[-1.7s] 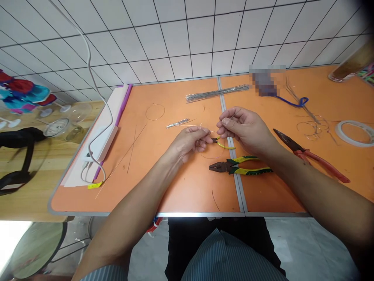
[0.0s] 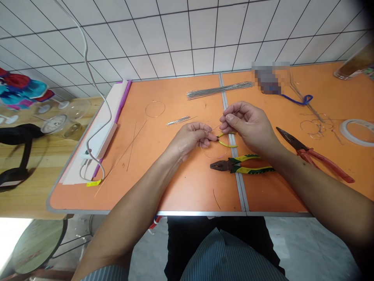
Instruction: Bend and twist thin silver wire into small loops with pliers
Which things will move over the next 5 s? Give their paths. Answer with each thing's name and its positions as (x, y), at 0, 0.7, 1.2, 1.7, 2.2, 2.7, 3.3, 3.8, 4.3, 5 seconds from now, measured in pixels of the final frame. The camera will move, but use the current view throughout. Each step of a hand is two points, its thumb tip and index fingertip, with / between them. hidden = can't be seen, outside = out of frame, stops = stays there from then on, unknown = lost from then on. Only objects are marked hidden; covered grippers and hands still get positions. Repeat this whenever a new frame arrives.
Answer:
thin silver wire strand: (210, 131) (180, 116) (180, 113) (189, 118) (191, 118) (196, 125) (207, 129) (205, 134) (207, 136) (208, 137)
flower-shaped wire loop piece: hidden (249, 122) (249, 122) (250, 118) (258, 115) (255, 116) stops
left hand: (209, 134)/(211, 132) (183, 106)/(180, 109) (183, 109)/(180, 111) (188, 116)/(188, 118) (191, 119)/(191, 119) (201, 122)/(198, 124) (206, 122)/(204, 126) (205, 121)/(204, 125) (209, 125)/(205, 128) (211, 127)/(204, 127)
right hand: (219, 115)/(225, 115) (239, 96)/(240, 99) (274, 109)/(265, 112) (260, 125)/(257, 124) (269, 112)/(264, 116) (276, 101)/(268, 106) (232, 135)/(220, 136) (224, 142)/(211, 143) (227, 138)/(215, 138) (226, 140)/(211, 138)

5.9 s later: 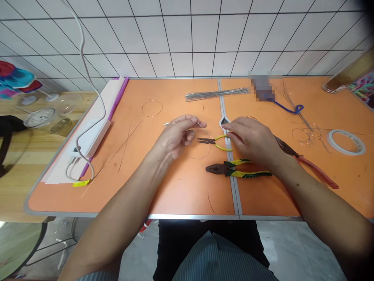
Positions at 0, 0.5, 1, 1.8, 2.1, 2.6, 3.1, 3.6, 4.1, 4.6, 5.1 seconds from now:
thin silver wire strand: (200, 136) (198, 135) (203, 137) (207, 139) (203, 140) (202, 141) stops
small yellow-handled needle-nose pliers: (215, 141) (215, 141) (219, 127) (220, 134) (224, 131) stops
left hand: (201, 121)/(197, 124) (197, 120)/(193, 124) (208, 124)/(205, 129) (211, 124)/(204, 130) (208, 122)/(203, 128) (208, 126)/(209, 128) (211, 131)/(212, 131) (210, 133)/(213, 132) (210, 133)/(213, 133) stops
right hand: (231, 132)/(222, 129) (224, 142)/(226, 147) (232, 122)/(232, 131) (217, 136)/(226, 150) (221, 132)/(218, 139) (219, 132)/(226, 143) (222, 133)/(222, 138) (223, 134)/(222, 137) (222, 135)/(224, 137) (222, 135)/(225, 138) (222, 135)/(227, 140)

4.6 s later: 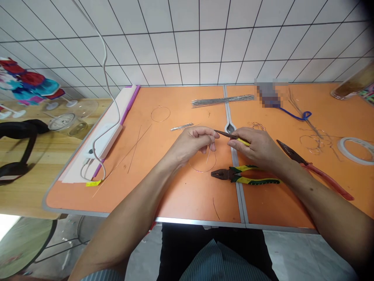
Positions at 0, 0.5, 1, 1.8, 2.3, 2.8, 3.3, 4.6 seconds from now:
right hand: (227, 141)/(231, 144) (228, 140)/(233, 146) (228, 141)/(236, 147) (230, 141)/(237, 147) (229, 141)/(238, 148) (229, 141)/(237, 148) (227, 139)/(238, 145) (224, 143)/(227, 158)

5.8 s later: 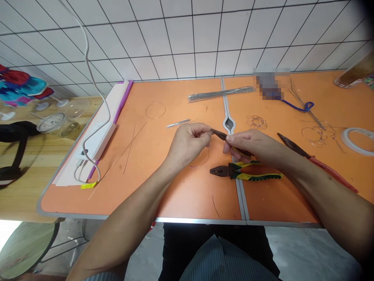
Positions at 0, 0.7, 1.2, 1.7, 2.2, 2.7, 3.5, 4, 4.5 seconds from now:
thin silver wire strand: (203, 148) (202, 148) (201, 151) (200, 146) (203, 146) (211, 148) (213, 146) (212, 141) (219, 135)
small yellow-handled needle-nose pliers: (227, 139) (227, 138) (228, 138) (253, 122) (248, 135) (270, 136) stops
left hand: (210, 134)/(213, 141) (212, 133)/(213, 141) (213, 134)/(211, 144) (206, 128)/(206, 131) (206, 123)/(205, 126) (214, 130)/(214, 133) (216, 132)/(217, 135) (219, 132)/(220, 135) (216, 134)/(216, 129)
right hand: (222, 138)/(228, 155) (223, 139)/(229, 153) (222, 139)/(233, 152) (246, 124)/(250, 129) (247, 133)/(252, 130) (229, 146)/(211, 148) (224, 142)/(217, 146) (224, 143)/(214, 142) (232, 130)/(224, 131)

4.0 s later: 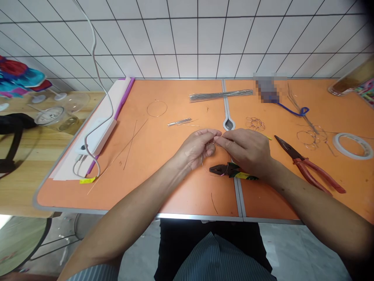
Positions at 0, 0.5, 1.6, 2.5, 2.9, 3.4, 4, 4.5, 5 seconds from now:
thin silver wire strand: (213, 140) (219, 135) (218, 127) (225, 136) (224, 134) (221, 132) stops
left hand: (220, 132)/(221, 135) (217, 134)/(217, 129) (220, 125)/(212, 133) (229, 135)/(218, 141) (232, 136)/(220, 141) (227, 132)/(216, 137) (221, 128)/(217, 136) (221, 130)/(219, 134) (221, 133)/(220, 136)
right hand: (224, 143)/(214, 141) (233, 130)/(225, 132) (230, 131)/(229, 140) (239, 127)/(230, 135) (239, 125)/(230, 128) (241, 117)/(236, 125) (229, 125)/(229, 132) (230, 124)/(234, 131) (234, 124)/(236, 131)

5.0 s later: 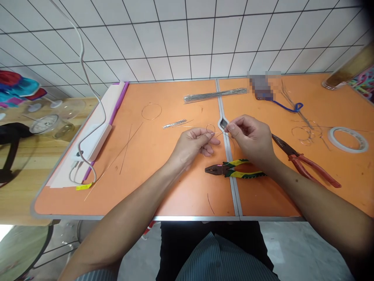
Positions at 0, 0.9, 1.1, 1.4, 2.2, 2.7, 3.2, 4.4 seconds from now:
left hand: (214, 133)/(214, 136) (216, 134)/(214, 139) (216, 134)/(216, 136) (214, 135)/(215, 138) (213, 137)/(213, 142) (212, 137)/(212, 141) (213, 139)/(212, 142) (221, 138)/(218, 145)
right hand: (226, 124)/(228, 131) (226, 128)/(225, 135) (226, 129)/(224, 136) (225, 130)/(224, 137) (221, 135)/(219, 138) (220, 136)/(218, 141) (218, 137)/(217, 140) (216, 136)/(222, 137)

